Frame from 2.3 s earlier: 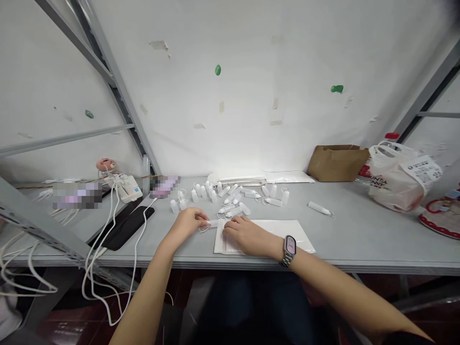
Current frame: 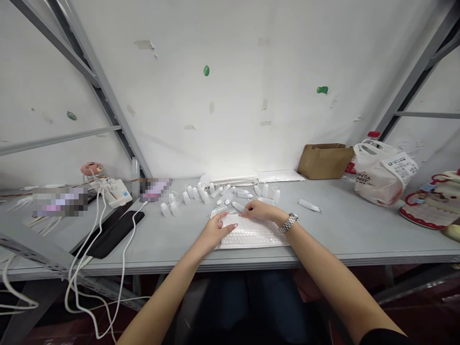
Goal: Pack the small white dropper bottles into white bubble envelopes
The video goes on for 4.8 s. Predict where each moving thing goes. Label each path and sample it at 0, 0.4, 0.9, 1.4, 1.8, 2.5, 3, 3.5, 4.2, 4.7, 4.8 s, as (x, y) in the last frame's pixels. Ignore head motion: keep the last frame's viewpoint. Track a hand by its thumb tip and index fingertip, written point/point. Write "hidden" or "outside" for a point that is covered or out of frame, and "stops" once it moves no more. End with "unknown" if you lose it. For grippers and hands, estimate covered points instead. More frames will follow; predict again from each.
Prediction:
small white dropper bottle: (165, 209) (165, 209) (163, 204) (216, 221) (222, 222) hidden hidden hidden hidden hidden hidden
small white dropper bottle: (174, 207) (174, 207) (174, 207) (174, 207) (174, 207) (174, 207) (174, 207) (187, 209) (208, 212) (212, 218) (216, 219)
left hand: (236, 224)/(229, 213) (168, 199)/(164, 193) (157, 195)/(157, 191) (217, 213)/(215, 213) (228, 216)/(226, 221) (218, 221)/(216, 213) (226, 225)/(223, 217) (192, 205)/(188, 199) (204, 206)/(205, 205) (209, 209)/(206, 210) (215, 211)/(211, 212)
right hand: (239, 216)/(252, 216) (240, 215)/(254, 215) (240, 216)/(253, 215) (240, 213)/(255, 212) (240, 210)/(255, 208) (241, 207)/(256, 208) (240, 208)/(257, 207) (240, 212)/(256, 212) (240, 212)/(256, 212) unknown

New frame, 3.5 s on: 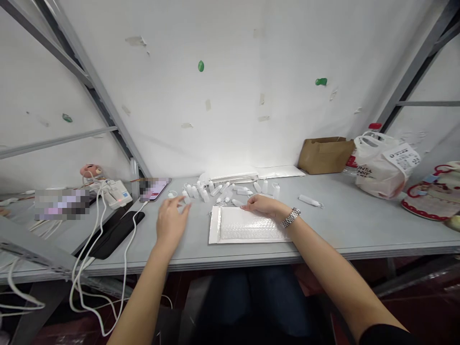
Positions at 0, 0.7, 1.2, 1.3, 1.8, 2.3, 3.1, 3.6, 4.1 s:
white bubble envelope: (249, 225) (250, 225) (251, 224) (251, 223) (250, 221) (251, 222) (247, 217) (261, 225) (294, 144)
small white dropper bottle: (187, 208) (207, 211) (212, 216) (216, 217) (218, 217) hidden hidden hidden hidden
left hand: (191, 204)/(188, 198) (203, 204)/(204, 203) (208, 207)/(206, 208) (215, 209)/(211, 211) (222, 210)/(218, 211) (234, 219)/(232, 215) (225, 207)/(231, 210) (242, 231)/(235, 237) (212, 205)/(216, 206)

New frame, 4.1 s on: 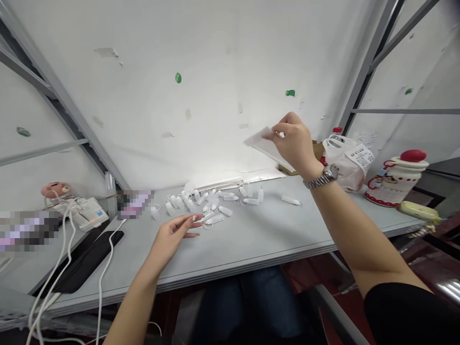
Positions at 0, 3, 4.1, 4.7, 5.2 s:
white bubble envelope: (270, 149) (261, 170) stops
white bubble envelope: hidden (216, 168) (214, 168) (232, 236) (228, 243)
small white dropper bottle: (155, 213) (155, 213) (155, 213) (156, 213) (161, 222)
right hand: (264, 132)/(269, 140) (228, 166)/(223, 165) (230, 158)/(227, 163) (222, 216)/(230, 215) (217, 238)/(216, 219)

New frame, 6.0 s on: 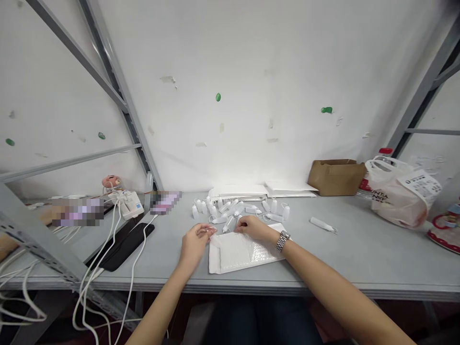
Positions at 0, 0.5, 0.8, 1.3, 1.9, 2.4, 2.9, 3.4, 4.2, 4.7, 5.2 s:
white bubble envelope: (247, 250) (248, 246) (255, 249) (251, 246) (249, 237) (250, 242) (249, 245) (248, 243) (249, 237) stops
small white dropper bottle: (195, 212) (195, 212) (195, 212) (195, 212) (195, 212) (195, 212) (195, 212) (199, 216) (219, 231) (223, 233) hidden
left hand: (214, 230)/(212, 229) (210, 229)/(209, 228) (211, 225)/(209, 222) (216, 230)/(213, 229) (220, 228)/(218, 224) (229, 239)/(227, 234) (199, 210)/(196, 206) (197, 206)/(196, 208) (218, 227)/(217, 227) (223, 230)/(223, 229) (222, 229)/(221, 230)
right hand: (236, 230)/(238, 233) (235, 227)/(240, 229) (235, 233)/(241, 234) (234, 225)/(243, 228) (238, 214)/(245, 219) (233, 220)/(242, 223) (232, 226)/(240, 228) (233, 223)/(241, 226) (237, 216)/(244, 221) (234, 219)/(242, 223) (233, 218)/(241, 222)

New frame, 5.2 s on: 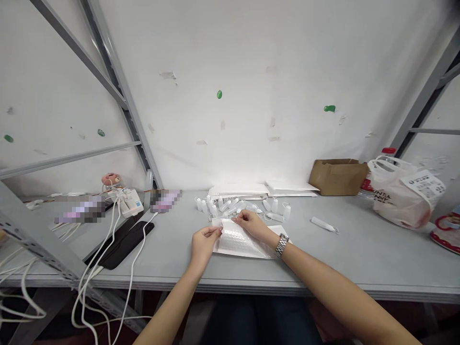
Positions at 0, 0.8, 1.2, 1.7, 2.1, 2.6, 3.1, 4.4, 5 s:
white bubble envelope: (250, 239) (251, 246) (251, 241) (252, 238) (255, 238) (256, 236) (256, 235) (234, 240) (271, 194)
small white dropper bottle: (214, 210) (214, 210) (212, 206) (222, 229) (226, 226) hidden hidden hidden hidden
left hand: (223, 228)/(221, 229) (214, 203)/(211, 201) (208, 201)/(207, 203) (225, 224)/(220, 225) (229, 222)/(225, 226) (237, 226)/(229, 231) (236, 221)/(236, 226) (241, 229)/(240, 221) (229, 224)/(231, 218)
right hand: (233, 217)/(241, 222) (233, 227)/(242, 229) (236, 221)/(243, 225) (238, 217)/(244, 222) (239, 216)/(245, 221) (240, 213)/(245, 219) (238, 214)/(244, 219) (247, 193)/(233, 189) (281, 164)/(286, 171)

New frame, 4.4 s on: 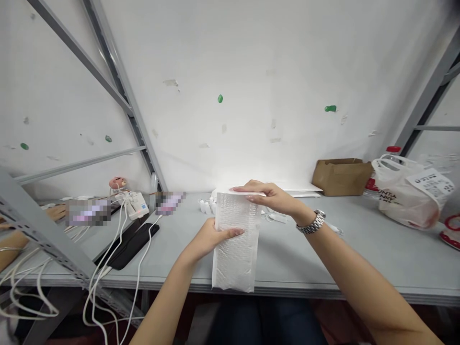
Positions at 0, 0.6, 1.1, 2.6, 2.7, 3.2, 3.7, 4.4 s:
white bubble envelope: (236, 241) (272, 196) (294, 186) stops
white bubble envelope: hidden hidden hidden (244, 185) (244, 182) (232, 215) (225, 249) (220, 252)
left hand: (243, 230)/(242, 222) (232, 225)/(233, 219) (208, 220)/(210, 215) (208, 221)/(212, 218) (207, 221)/(212, 219) (217, 221)/(217, 216) (240, 258)/(228, 214) (236, 262)/(240, 226)
right hand: (248, 195)/(235, 191) (282, 166)/(287, 172) (279, 181)/(277, 179) (251, 189)/(251, 184) (253, 183)/(251, 182) (246, 223)/(246, 228) (254, 229)/(257, 235) (258, 238)/(254, 237)

